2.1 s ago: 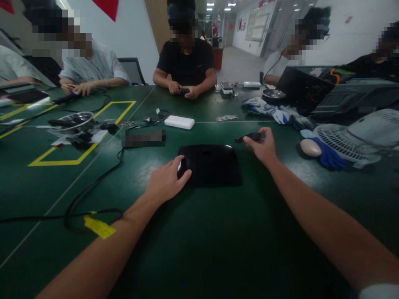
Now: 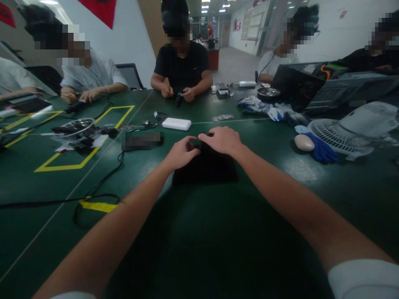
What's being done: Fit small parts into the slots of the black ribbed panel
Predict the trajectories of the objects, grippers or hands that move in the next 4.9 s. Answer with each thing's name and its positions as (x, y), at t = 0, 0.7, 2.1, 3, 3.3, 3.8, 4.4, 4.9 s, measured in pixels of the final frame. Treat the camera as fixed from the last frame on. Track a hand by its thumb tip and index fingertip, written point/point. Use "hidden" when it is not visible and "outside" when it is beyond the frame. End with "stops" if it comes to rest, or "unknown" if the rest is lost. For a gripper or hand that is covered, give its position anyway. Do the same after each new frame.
black ribbed panel: (205, 165) (206, 168) (207, 169) (207, 168) (207, 168) (207, 164) (209, 164) (204, 156)
small black plastic bracket: (203, 143) (195, 143) (202, 142) (202, 147) (203, 150) (202, 150) (209, 149) (192, 135)
left hand: (199, 151)/(197, 142) (203, 157)/(197, 155) (201, 153)/(198, 154) (202, 155)/(195, 159) (201, 157)/(195, 159) (195, 163)/(199, 143) (213, 148)/(209, 147) (200, 133)/(194, 138)
right hand: (198, 135)/(209, 142) (199, 148)/(189, 136) (205, 151)/(206, 148) (210, 153)/(209, 151) (210, 149)/(211, 151) (222, 136)/(221, 138) (225, 135)/(223, 137) (229, 129)/(224, 133)

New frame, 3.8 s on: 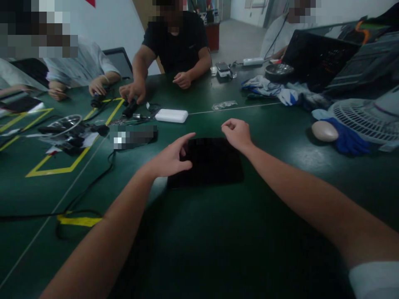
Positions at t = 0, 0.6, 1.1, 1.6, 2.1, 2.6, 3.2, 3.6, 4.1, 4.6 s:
black ribbed panel: (206, 164) (208, 163) (203, 154) (186, 134) (196, 141) (201, 145) (199, 149) stops
small black plastic bracket: (199, 147) (207, 145) (185, 131) hidden hidden hidden hidden hidden hidden hidden
left hand: (191, 163)/(195, 139) (212, 144)/(207, 143) (195, 128)/(188, 134) (183, 135)/(187, 133) (166, 116)/(184, 133) (170, 151)/(182, 137) (169, 152)/(174, 147) stops
right hand: (223, 128)/(222, 130) (227, 126)/(224, 129) (231, 119)/(225, 125) (209, 133)/(215, 141) (212, 134)/(217, 134) (245, 114)/(235, 118) (236, 129)/(237, 128) (241, 139)/(233, 126) (234, 135)/(231, 126) (237, 140)/(232, 135)

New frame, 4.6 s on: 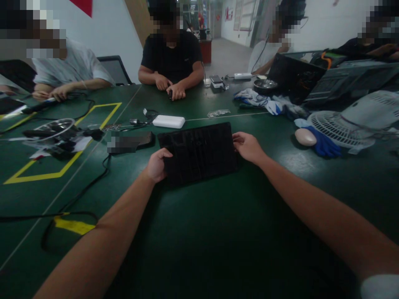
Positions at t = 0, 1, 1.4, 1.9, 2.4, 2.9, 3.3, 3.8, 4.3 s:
black ribbed panel: (198, 153) (199, 153) (200, 154) (199, 155) (199, 155) (199, 154) (205, 152) (211, 147) (210, 147)
tiny screw: hidden hidden (238, 117) (202, 143) (198, 143) hidden hidden hidden hidden
left hand: (170, 154)/(174, 151) (171, 156)/(173, 155) (172, 156)/(174, 156) (173, 156)/(174, 156) (173, 156)/(174, 156) (173, 156)/(174, 156) (181, 150)/(180, 147) (190, 143)/(189, 144) (189, 142)/(190, 144)
right hand: (232, 144)/(228, 139) (236, 138)/(236, 133) (237, 119)/(238, 118) (202, 145)/(202, 143) (201, 146)/(198, 145) (202, 142)/(197, 138) (204, 139)/(197, 126) (210, 134)/(204, 117) (213, 136)/(211, 118)

